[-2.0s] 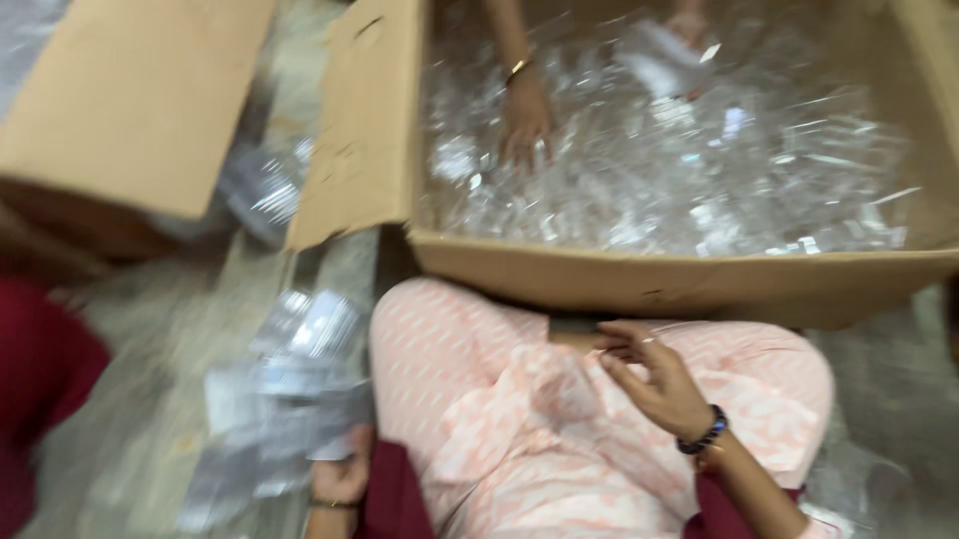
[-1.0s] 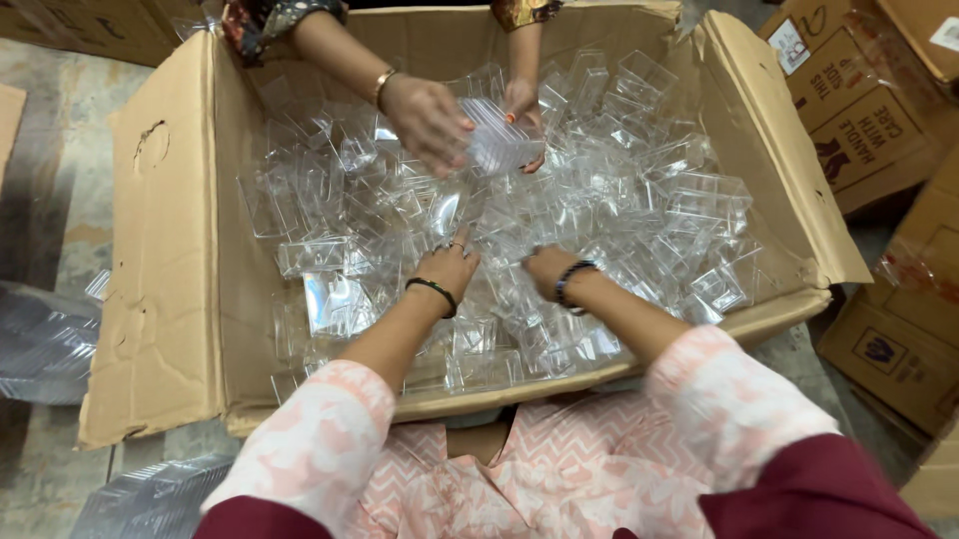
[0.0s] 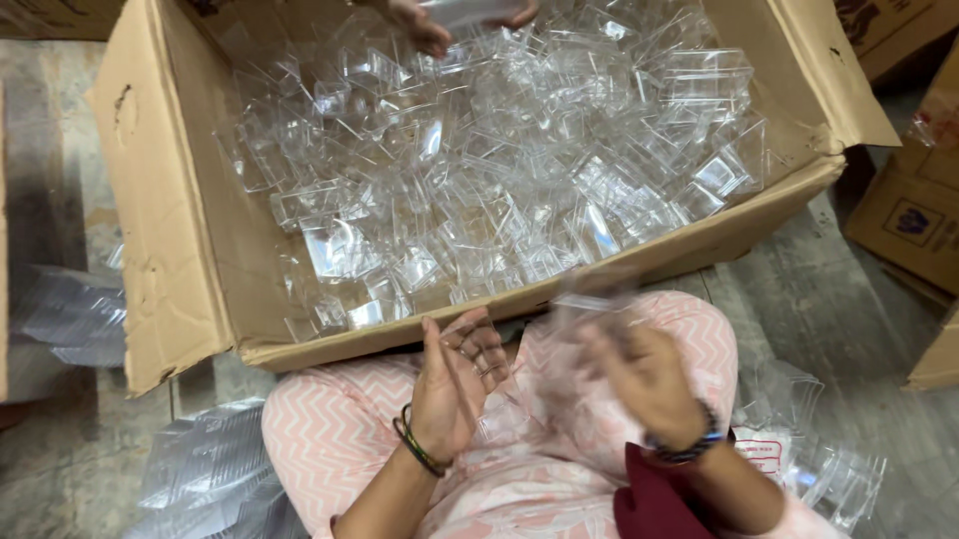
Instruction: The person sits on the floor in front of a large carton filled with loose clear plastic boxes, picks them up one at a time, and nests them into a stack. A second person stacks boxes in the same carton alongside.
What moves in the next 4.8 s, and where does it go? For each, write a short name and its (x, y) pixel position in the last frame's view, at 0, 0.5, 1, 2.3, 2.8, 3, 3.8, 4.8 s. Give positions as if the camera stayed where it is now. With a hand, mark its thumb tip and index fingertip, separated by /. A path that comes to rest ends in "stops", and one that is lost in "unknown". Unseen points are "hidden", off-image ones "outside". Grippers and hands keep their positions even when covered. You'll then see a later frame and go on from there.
stack of clear plastic boxes: (479, 374) (491, 365) (497, 374) (566, 187) (546, 164) (542, 159) (579, 162) (511, 86)
clear plastic box: (587, 337) (576, 356) (599, 348) hidden hidden hidden hidden hidden
clear plastic box: hidden hidden hidden hidden (670, 45) (724, 45) (597, 161) hidden
left hand: (425, 323)/(483, 313) (439, 313)/(497, 312) (444, 324)/(497, 326) (583, 163)/(559, 165) (550, 127)/(532, 131) (538, 118)/(523, 129) (594, 147)/(570, 136) (472, 52)/(497, 56)
right hand: (588, 342)/(577, 337) (587, 369)/(585, 376) (623, 354)/(624, 349) (629, 213)/(629, 211) (690, 88)/(669, 49) (750, 37)/(752, 35) (607, 181)/(618, 172) (596, 245)/(617, 271)

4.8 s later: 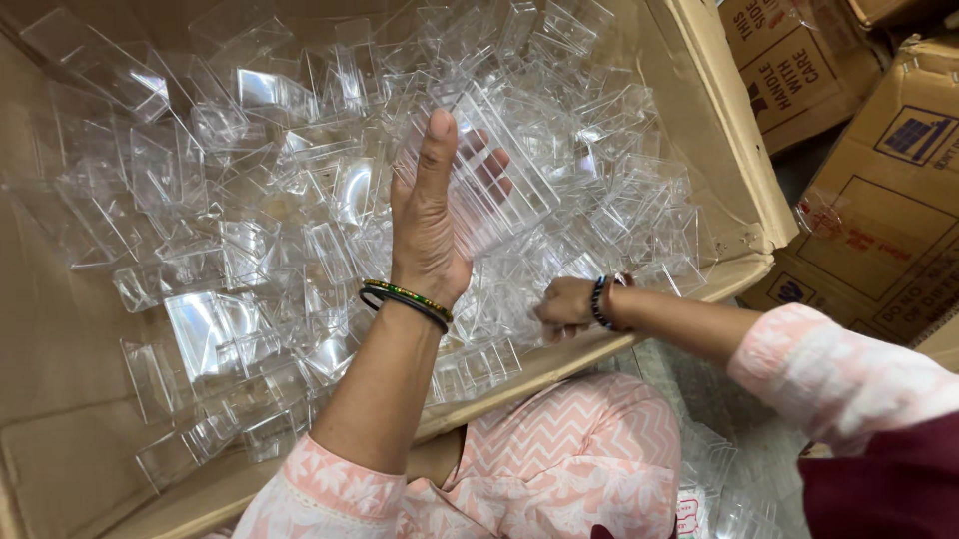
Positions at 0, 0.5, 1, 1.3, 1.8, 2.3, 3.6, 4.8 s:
stack of clear plastic boxes: (479, 168) (473, 169) (518, 207) (521, 261) (448, 451) (482, 519) (207, 482) (236, 442)
clear plastic box: (527, 311) (515, 256) (583, 219) (573, 265) (600, 473) (499, 525) hidden hidden
left hand: (442, 132)/(458, 123) (445, 124)/(451, 117) (539, 217)/(504, 181) (527, 262)/(492, 223) (468, 464)/(424, 383) (435, 507)/(457, 423) (88, 520)/(209, 398) (107, 463)/(226, 364)
right hand: (534, 308)/(554, 337) (525, 223)/(530, 230) (592, 219)/(587, 209) (569, 254)/(575, 219) (553, 442)/(548, 416) (498, 484)/(499, 407) (614, 330)/(623, 303) (505, 351)/(474, 300)

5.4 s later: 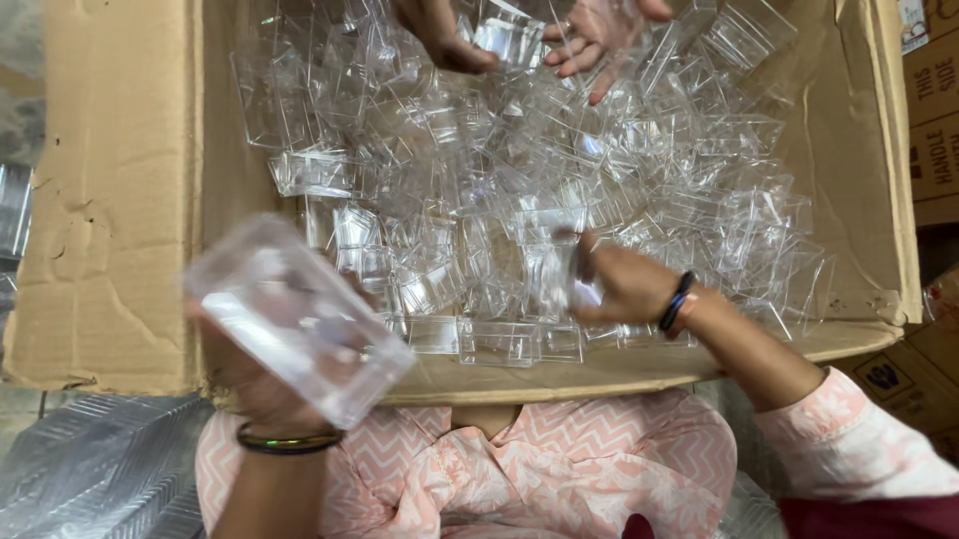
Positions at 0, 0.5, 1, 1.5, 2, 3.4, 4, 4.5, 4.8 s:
stack of clear plastic boxes: (300, 319) (250, 277) (245, 300) (247, 312) (255, 312) (283, 269) (271, 273) (279, 260) (430, 468)
small stack of clear plastic boxes: (557, 279) (480, 289) (474, 297) (557, 268) (556, 274) (586, 235) (624, 223) (570, 261) (689, 331)
left hand: (159, 318)/(254, 251) (134, 282)/(220, 234) (131, 312)/(219, 266) (129, 315)/(226, 260) (138, 314)/(234, 270) (167, 268)/(242, 216) (170, 276)/(240, 235) (176, 271)/(241, 220) (362, 422)/(479, 339)
right hand: (569, 312)/(557, 235) (498, 320)/(467, 268) (510, 323)/(490, 280) (558, 300)/(570, 267) (559, 301)/(571, 243) (590, 262)/(605, 207) (604, 252)/(633, 197) (577, 290)/(598, 238) (696, 358)/(701, 298)

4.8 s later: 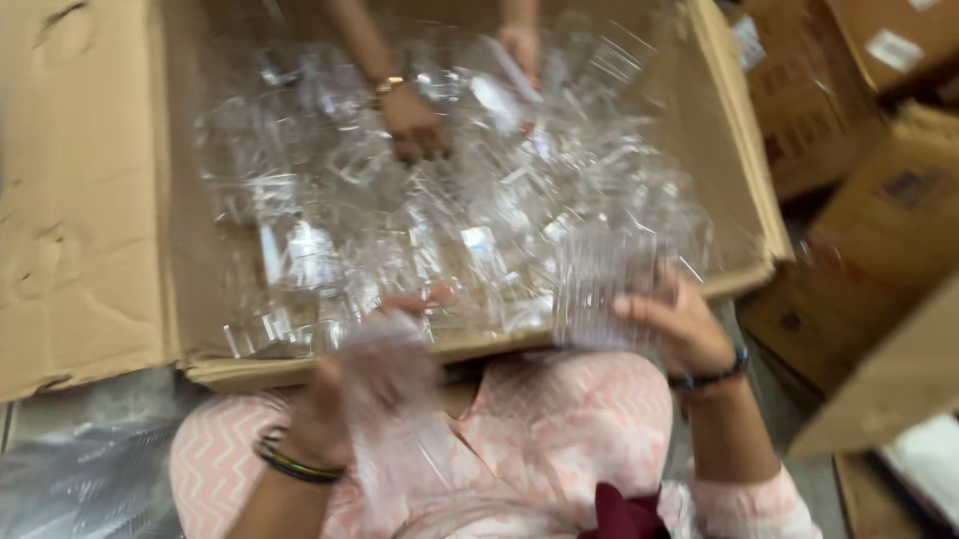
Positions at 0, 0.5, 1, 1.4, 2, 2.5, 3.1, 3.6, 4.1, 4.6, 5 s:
stack of clear plastic boxes: (393, 412) outside (527, 494) (538, 475) (551, 482) outside (497, 465) (495, 456) (495, 452) (450, 481) (365, 466)
small stack of clear plastic boxes: (607, 287) (735, 458) outside (654, 524) hidden hidden hidden hidden hidden hidden hidden
left hand: (326, 367)/(425, 306) (551, 524)/(581, 430) (531, 430)/(571, 422) (546, 450)/(532, 408) (503, 443)/(532, 430) (507, 516)/(532, 475) (483, 483)/(484, 408) (481, 471)/(478, 400) (480, 462)/(475, 398) (428, 478)/(429, 413) (323, 494)/(335, 424)
right hand: (613, 305)/(614, 261) (732, 489)/(716, 415) outside/(698, 515) outside/(658, 491) (617, 449)/(556, 441) outside/(585, 522) (580, 483)/(563, 447) (564, 485)/(563, 431) (544, 504)/(562, 425) outside/(486, 480) (402, 210)/(420, 203)

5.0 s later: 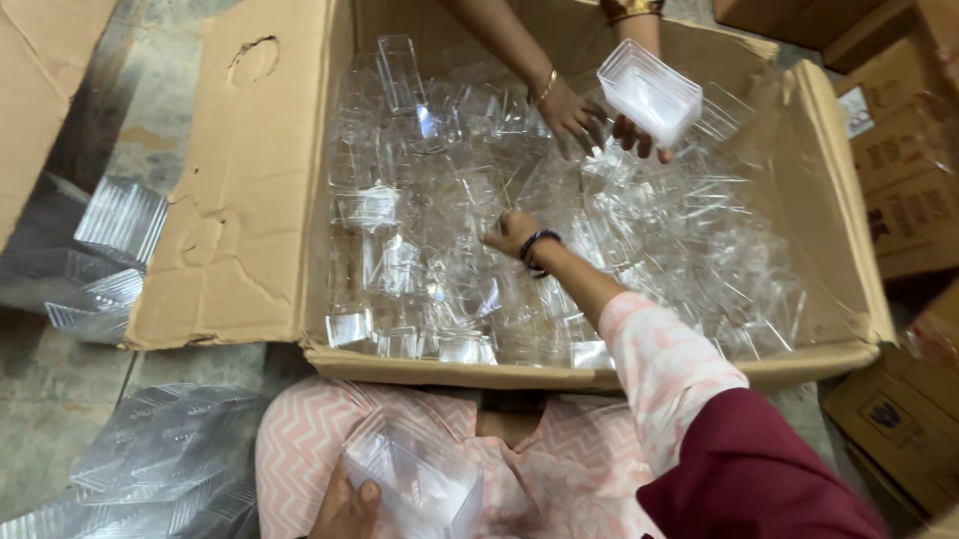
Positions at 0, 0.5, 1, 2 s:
stack of clear plastic boxes: (415, 476) (407, 460) (408, 457) (400, 478)
clear plastic box: (487, 217) (549, 259) hidden hidden
left hand: (376, 495)/(392, 429) (360, 471)/(381, 408) (379, 462)/(390, 400) (361, 486)/(359, 418)
right hand: (483, 236)/(499, 232) (541, 276)/(562, 223) (767, 489)/(781, 413) (477, 246)/(497, 245)

